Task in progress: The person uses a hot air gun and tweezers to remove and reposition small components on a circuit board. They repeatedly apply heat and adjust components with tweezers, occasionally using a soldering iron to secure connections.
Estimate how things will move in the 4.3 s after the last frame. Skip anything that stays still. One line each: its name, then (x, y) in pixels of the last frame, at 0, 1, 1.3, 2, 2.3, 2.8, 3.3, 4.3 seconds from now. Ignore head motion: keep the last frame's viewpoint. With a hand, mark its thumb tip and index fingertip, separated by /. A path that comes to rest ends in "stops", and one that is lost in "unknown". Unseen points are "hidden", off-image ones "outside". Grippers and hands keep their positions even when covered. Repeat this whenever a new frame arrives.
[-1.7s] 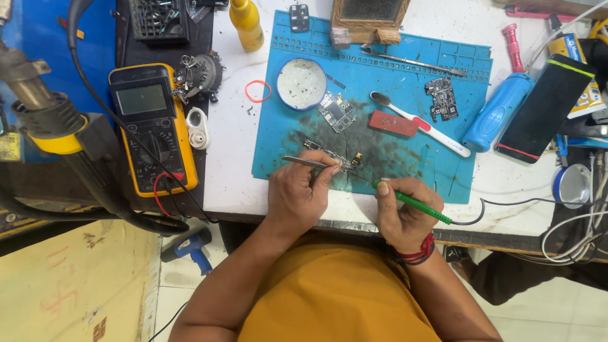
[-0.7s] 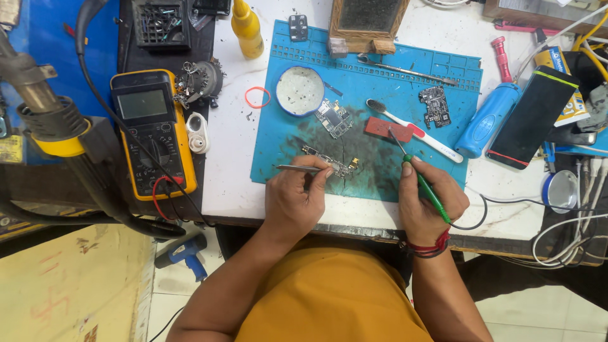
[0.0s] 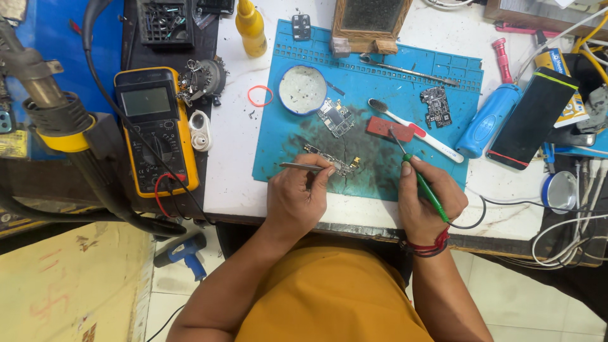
green soldering iron: (423, 184) (405, 208) stops
right hand: (410, 166)/(416, 160) (384, 188)/(387, 193) stops

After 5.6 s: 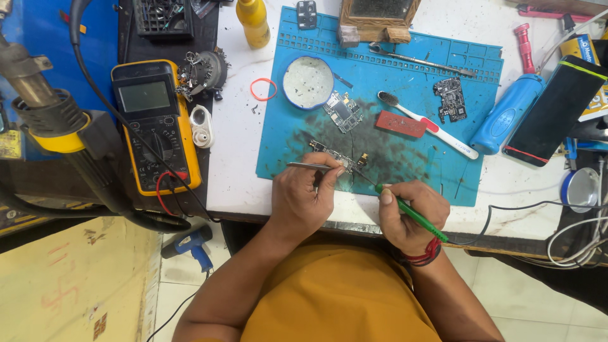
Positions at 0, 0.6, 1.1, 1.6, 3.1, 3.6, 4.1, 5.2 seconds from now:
green soldering iron: (408, 210) (408, 210) (407, 209) (407, 209) (407, 210) (407, 209) (409, 211) (373, 190)
metal tweezers: (316, 166) (316, 166) (317, 165) (316, 166) (317, 167) (317, 166) (317, 167) (299, 165)
right hand: (387, 188)/(394, 192) (388, 187)/(392, 192) (387, 187)/(391, 192) (386, 187)/(391, 191) (386, 188)/(391, 193) (387, 189)/(391, 193) (388, 189)/(392, 193) (369, 182)/(360, 163)

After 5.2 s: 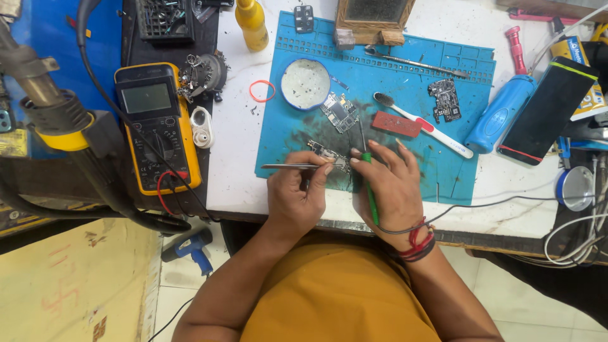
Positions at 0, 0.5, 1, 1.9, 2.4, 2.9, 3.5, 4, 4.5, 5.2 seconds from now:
green soldering iron: (371, 190) (372, 195) (390, 193) (401, 208) stops
metal tweezers: (297, 166) (296, 165) (303, 165) (313, 166) stops
long narrow circuit board: (333, 157) (348, 154) (363, 154) stops
right hand: (367, 183)/(357, 164) (352, 186)/(356, 171) (370, 189)/(388, 161) (377, 188)/(383, 190) stops

